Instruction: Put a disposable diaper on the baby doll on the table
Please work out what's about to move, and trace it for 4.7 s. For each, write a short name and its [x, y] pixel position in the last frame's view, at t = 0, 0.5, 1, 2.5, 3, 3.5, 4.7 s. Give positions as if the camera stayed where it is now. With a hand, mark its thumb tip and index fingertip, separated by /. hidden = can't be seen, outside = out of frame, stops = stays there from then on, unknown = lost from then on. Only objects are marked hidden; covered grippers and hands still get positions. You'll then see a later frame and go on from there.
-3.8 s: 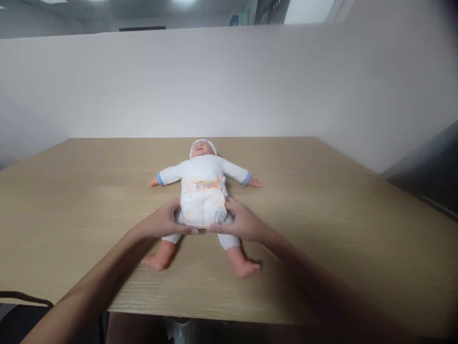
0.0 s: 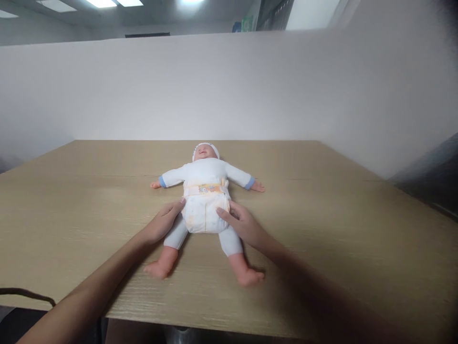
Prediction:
left hand: [187, 198]/[198, 205] [188, 199]/[198, 208] [188, 199]/[196, 211] [199, 236]/[199, 218] [192, 236]/[196, 224] [192, 233]/[195, 221] [182, 195]/[176, 214]

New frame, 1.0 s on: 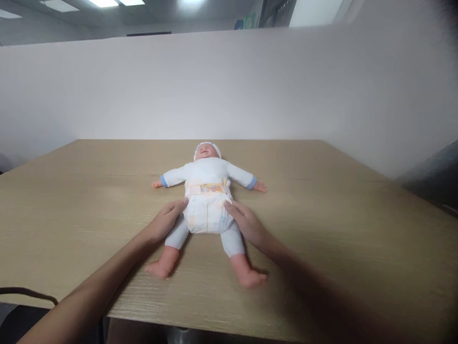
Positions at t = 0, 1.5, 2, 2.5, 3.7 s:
left hand: [190, 199]/[197, 210] [200, 236]/[201, 218] [194, 236]/[198, 223] [193, 233]/[197, 221] [183, 195]/[177, 214]

